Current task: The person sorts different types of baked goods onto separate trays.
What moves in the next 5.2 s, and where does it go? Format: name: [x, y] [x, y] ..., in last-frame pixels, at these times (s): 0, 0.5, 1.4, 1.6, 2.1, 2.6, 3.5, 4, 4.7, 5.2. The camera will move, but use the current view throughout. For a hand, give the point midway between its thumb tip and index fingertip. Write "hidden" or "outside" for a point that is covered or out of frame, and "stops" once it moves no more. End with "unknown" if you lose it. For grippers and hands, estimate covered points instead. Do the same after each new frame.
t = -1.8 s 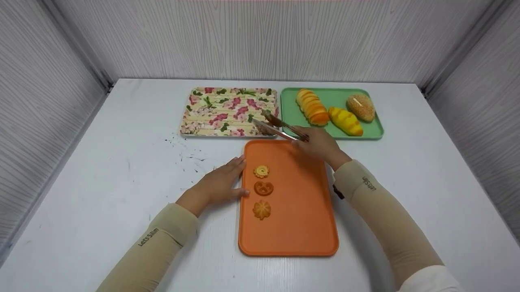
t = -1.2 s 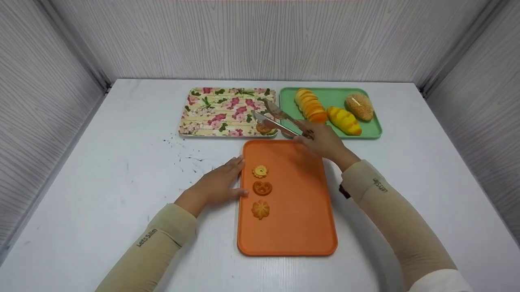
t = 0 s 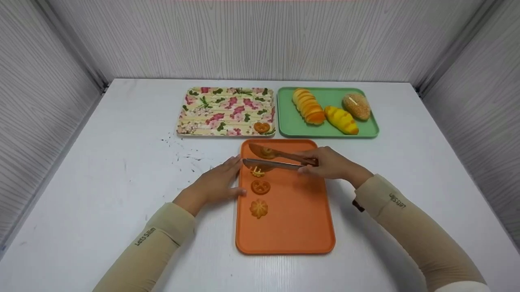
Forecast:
metal tongs: [281, 160] [281, 164] [281, 163] [281, 163] [282, 162] [281, 158] [270, 125] [263, 124] stops
right hand: [290, 160] [290, 164] [292, 163] [292, 162] [294, 162] [293, 159] [280, 129] [270, 127] [264, 129] [267, 125]

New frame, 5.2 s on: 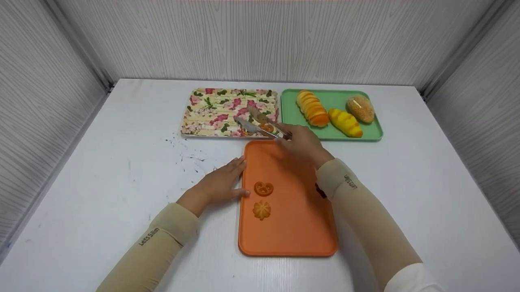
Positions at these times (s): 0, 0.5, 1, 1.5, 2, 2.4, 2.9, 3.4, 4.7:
metal tongs: [265, 126] [267, 127] [279, 146] [287, 165] [289, 179] [289, 183] [288, 183] [288, 175] [261, 128]
pretzel-shaped cookie: [263, 189] [263, 189] [263, 189] [263, 189] [263, 189] [264, 187] [263, 187] [263, 178] [244, 124]
right hand: [271, 127] [277, 130] [288, 147] [298, 165] [300, 176] [300, 179] [300, 179] [301, 172] [270, 130]

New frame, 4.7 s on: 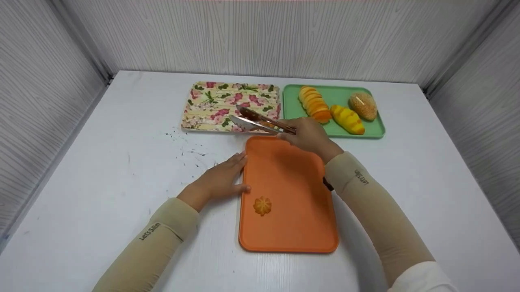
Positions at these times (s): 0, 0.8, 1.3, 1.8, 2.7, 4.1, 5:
metal tongs: [262, 123] [248, 122] [248, 123] [257, 116] [278, 149] [289, 196] [289, 194]
pretzel-shaped cookie: [246, 119] [234, 122] stops
right hand: [272, 125] [257, 125] [257, 125] [266, 121] [289, 153] [301, 189] [302, 187]

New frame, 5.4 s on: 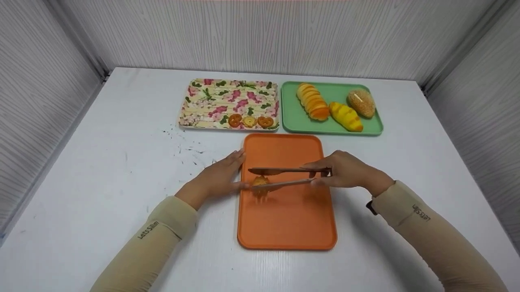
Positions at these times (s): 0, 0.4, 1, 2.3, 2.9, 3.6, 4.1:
metal tongs: [288, 178] [289, 155] [289, 127] [280, 110] [278, 106] [291, 99] [316, 92]
flower-shaped cookie: [261, 183] [261, 159] [265, 126] [266, 106] stops
right hand: [302, 172] [303, 155] [298, 129] [287, 114] [286, 112] [298, 107] [320, 103]

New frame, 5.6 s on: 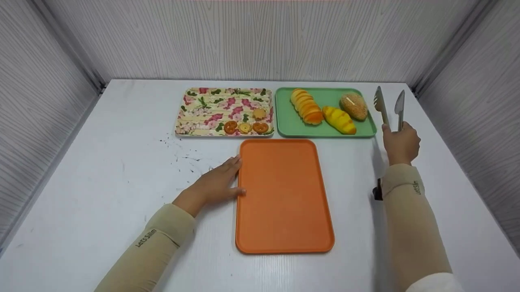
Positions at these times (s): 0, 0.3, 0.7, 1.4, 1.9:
metal tongs: [392, 114] [395, 120] [392, 127] [390, 128] [389, 130]
right hand: [385, 122] [388, 129] [387, 133] stops

